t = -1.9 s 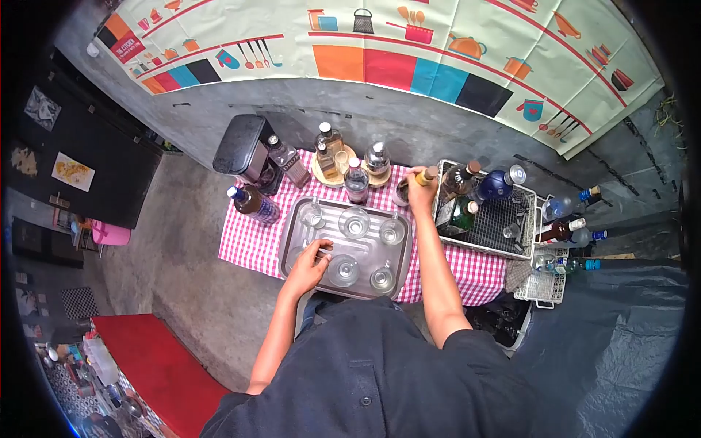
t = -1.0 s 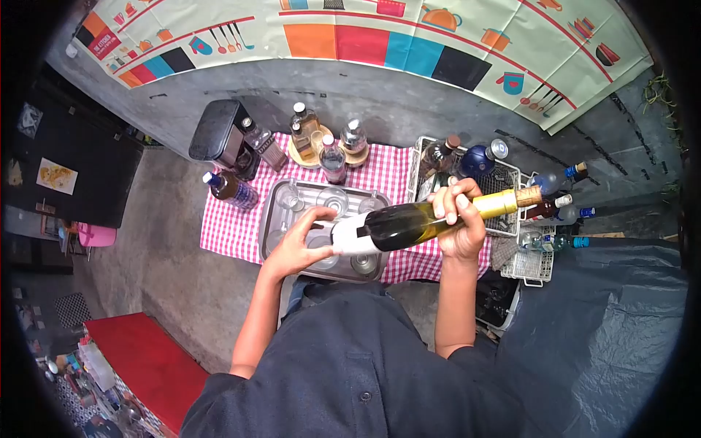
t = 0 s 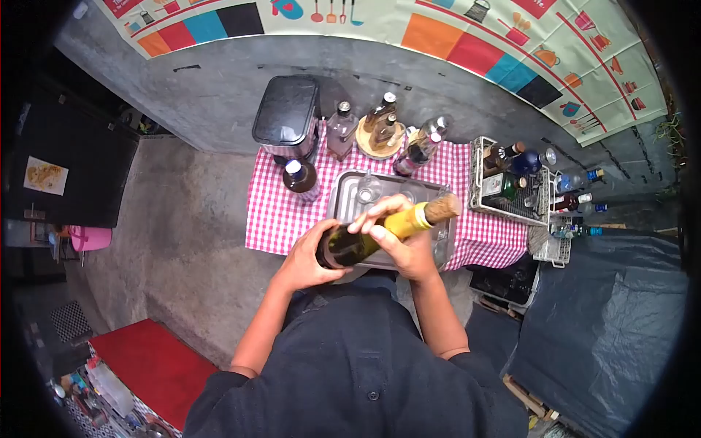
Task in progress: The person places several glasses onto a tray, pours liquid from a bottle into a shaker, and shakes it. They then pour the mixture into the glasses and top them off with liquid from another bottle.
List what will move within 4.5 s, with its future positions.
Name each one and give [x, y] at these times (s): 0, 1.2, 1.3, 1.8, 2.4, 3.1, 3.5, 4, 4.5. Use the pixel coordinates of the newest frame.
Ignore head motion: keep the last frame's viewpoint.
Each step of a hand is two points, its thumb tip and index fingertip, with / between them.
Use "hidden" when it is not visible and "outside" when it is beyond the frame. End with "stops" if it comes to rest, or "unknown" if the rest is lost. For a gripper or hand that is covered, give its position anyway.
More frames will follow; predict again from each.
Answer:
green wine bottle with yellow neck: [353, 244] [292, 233] [294, 233] hidden hidden hidden [306, 237] [294, 232] [271, 232]
cork: [441, 208] [298, 229] [298, 230] hidden hidden hidden hidden [327, 233] [312, 228]
left hand: [349, 272]/[338, 223] [298, 245]/[299, 216] [296, 244]/[297, 216] [313, 228]/[313, 216] [307, 230]/[311, 221] [312, 234]/[314, 224] [314, 238]/[311, 233] [307, 232]/[299, 237] [275, 223]/[269, 232]
right hand: [370, 231]/[374, 213] [275, 236]/[280, 215] [276, 240]/[281, 210] [259, 225]/[259, 224] [269, 212]/[264, 220] [261, 233]/[263, 236] [298, 203]/[289, 212] [335, 226]/[336, 212] [311, 227]/[309, 213]

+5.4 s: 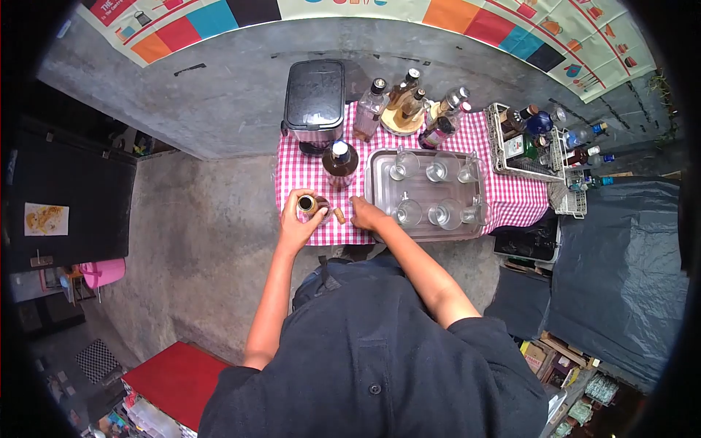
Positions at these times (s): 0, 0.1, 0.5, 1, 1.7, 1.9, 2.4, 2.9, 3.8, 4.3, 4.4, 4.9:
clear shot glass: hidden hidden hidden [546, 159] [546, 159] [546, 159] [546, 159] [546, 159] [553, 160] [530, 192] [526, 196] [444, 209]
left hand: [324, 210]/[312, 194] [320, 216]/[305, 192] [301, 240]/[298, 234] [338, 271]/[335, 273] [424, 272]/[417, 271] [426, 263]/[419, 263] [484, 240]/[474, 242] [487, 226]/[464, 217] [497, 203]/[488, 193] [515, 199]/[502, 190] [517, 203]/[502, 193] [433, 211]/[430, 202]
right hand: [351, 220]/[352, 197] [352, 221]/[352, 201] [368, 255]/[367, 242] [423, 285]/[423, 274] [460, 296]/[458, 290] [466, 282]/[465, 276] [518, 231]/[517, 224] [552, 169]/[558, 156] [550, 163]/[551, 153] [529, 201]/[525, 182] [525, 205]/[521, 185] [454, 223]/[449, 194]

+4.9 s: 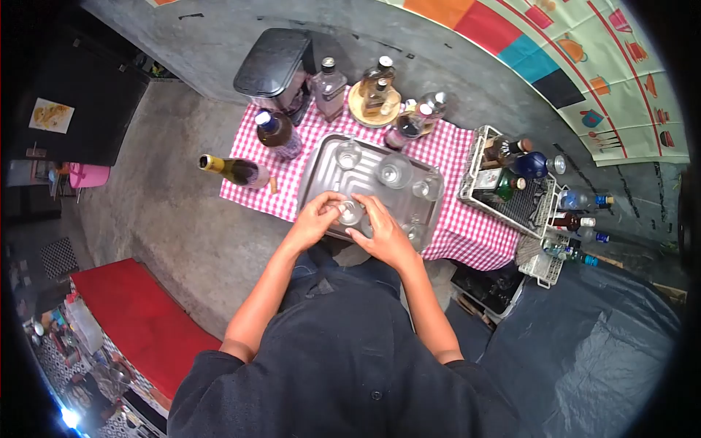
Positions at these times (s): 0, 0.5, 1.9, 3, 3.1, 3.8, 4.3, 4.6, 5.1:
clear shot glass: [349, 212] [290, 181] [294, 175] stops
steel cocktail shaker cup: [429, 113] [429, 113] [429, 113] [465, 141] [468, 167] [347, 246] [287, 252] [261, 264] [259, 255]
steel cocktail shaker lid: [437, 102] [437, 102] [437, 102] [473, 137] [480, 166] [379, 239] [313, 248] [291, 263] [291, 248]
left hand: [340, 210]/[346, 200] [288, 176]/[294, 171] [290, 195]/[290, 191] [328, 228]/[323, 219] [353, 229]/[348, 215] [354, 274]/[366, 217] [298, 279]/[295, 226] [272, 291]/[277, 234] [262, 280]/[284, 224]
right hand: [352, 231]/[357, 198] [309, 201]/[311, 177] [440, 127]/[462, 104] [458, 153]/[483, 129] [462, 183]/[485, 154] [369, 258]/[393, 207] [303, 234]/[312, 235] [273, 250]/[284, 251] [268, 243]/[281, 238]

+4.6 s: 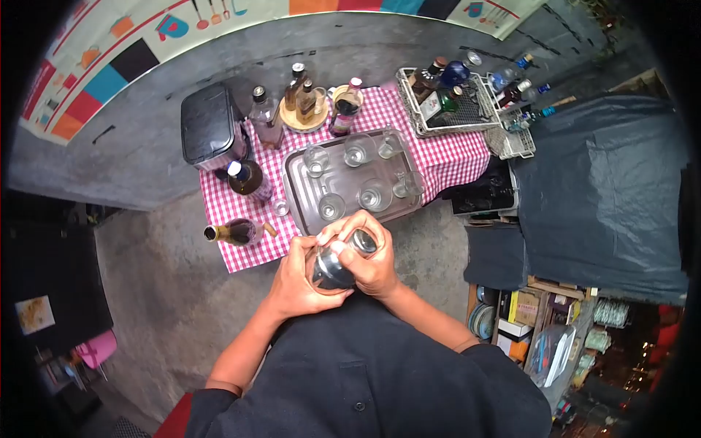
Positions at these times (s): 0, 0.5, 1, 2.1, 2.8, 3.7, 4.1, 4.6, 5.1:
steel cocktail shaker cup: [326, 274] [323, 264] [364, 212] [407, 192] [335, 192] [302, 195] stops
steel cocktail shaker lid: [350, 252] [342, 239] [437, 172] [437, 148] stops
left hand: [349, 292]/[319, 241] [337, 286]/[321, 228] [381, 240]/[356, 192] [424, 207]/[391, 179] [322, 256]/[292, 215] [238, 242]/[222, 220] stops
right hand: [335, 245]/[344, 239] [331, 236]/[337, 227] [449, 154]/[445, 151] [447, 160]/[442, 144] [345, 210]/[330, 168] [314, 202]/[299, 182] [312, 204]/[299, 175] [275, 210]/[269, 203] [276, 212]/[270, 206]

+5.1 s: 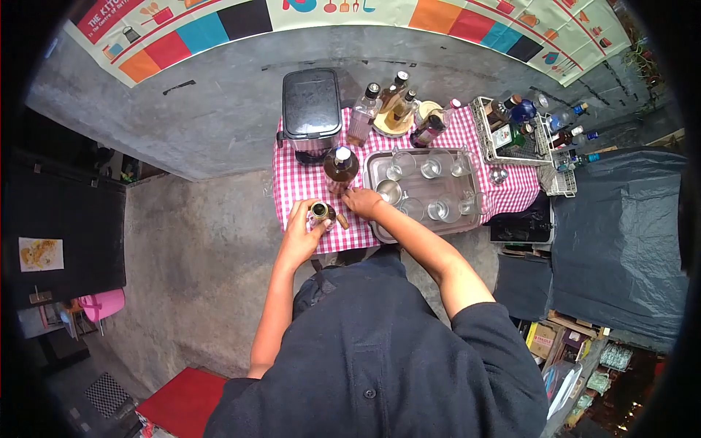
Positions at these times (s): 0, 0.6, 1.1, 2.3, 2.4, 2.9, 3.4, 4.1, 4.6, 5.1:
green wine bottle with yellow neck: [321, 215] [321, 215] [321, 215] [313, 209] [314, 208] [352, 229] [432, 238] [506, 192] [526, 184] [534, 180]
clear shot glass: [350, 197] [361, 215] [318, 252] [274, 241] [275, 241] [282, 229] [354, 204] [469, 185] [492, 184] [490, 183]
left hand: [327, 223]/[318, 202] [315, 243]/[299, 220] [324, 274]/[316, 231] [286, 253]/[275, 227] [287, 254]/[274, 227] [296, 244]/[284, 218] [363, 227]/[358, 191] [472, 201]/[472, 166] [493, 199]/[492, 168] [492, 199]/[488, 168]
right hand: [353, 206]/[347, 199] [367, 227]/[361, 204] [336, 264]/[316, 227] [289, 194]/[292, 195] [289, 190]/[294, 191] [372, 254]/[356, 230] [460, 217]/[438, 211] [506, 186]/[492, 187] [517, 183]/[507, 183] [514, 185]/[509, 181]

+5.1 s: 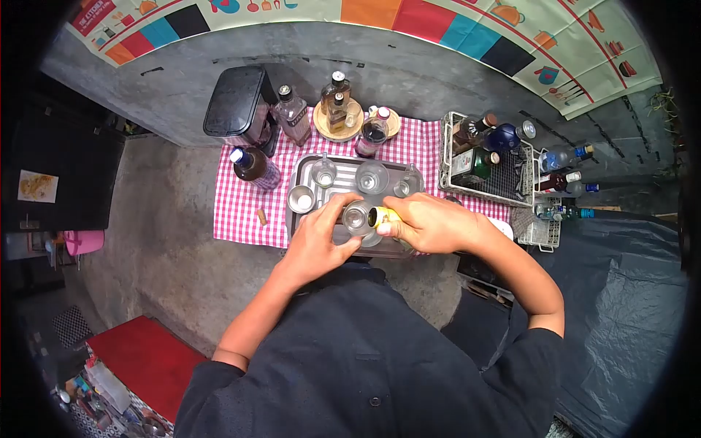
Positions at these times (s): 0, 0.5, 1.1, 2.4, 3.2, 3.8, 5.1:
green wine bottle with yellow neck: [455, 227] [462, 228] [465, 231] [462, 231] [432, 235] [279, 248] [195, 207]
clear shot glass: [357, 218] [351, 219] [351, 221] [348, 221] [331, 220] [229, 228] [164, 215]
left hand: [358, 237]/[358, 198] [351, 238]/[352, 199] [352, 239]/[352, 202] [350, 238]/[347, 203] [333, 239]/[330, 202] [238, 247]/[229, 211] [172, 227]/[164, 203]
right hand: [377, 229]/[394, 220] [371, 233]/[393, 222] [369, 235]/[391, 221] [363, 235]/[388, 221] [345, 237]/[371, 219] [269, 228]/[285, 227] [191, 207]/[194, 188]

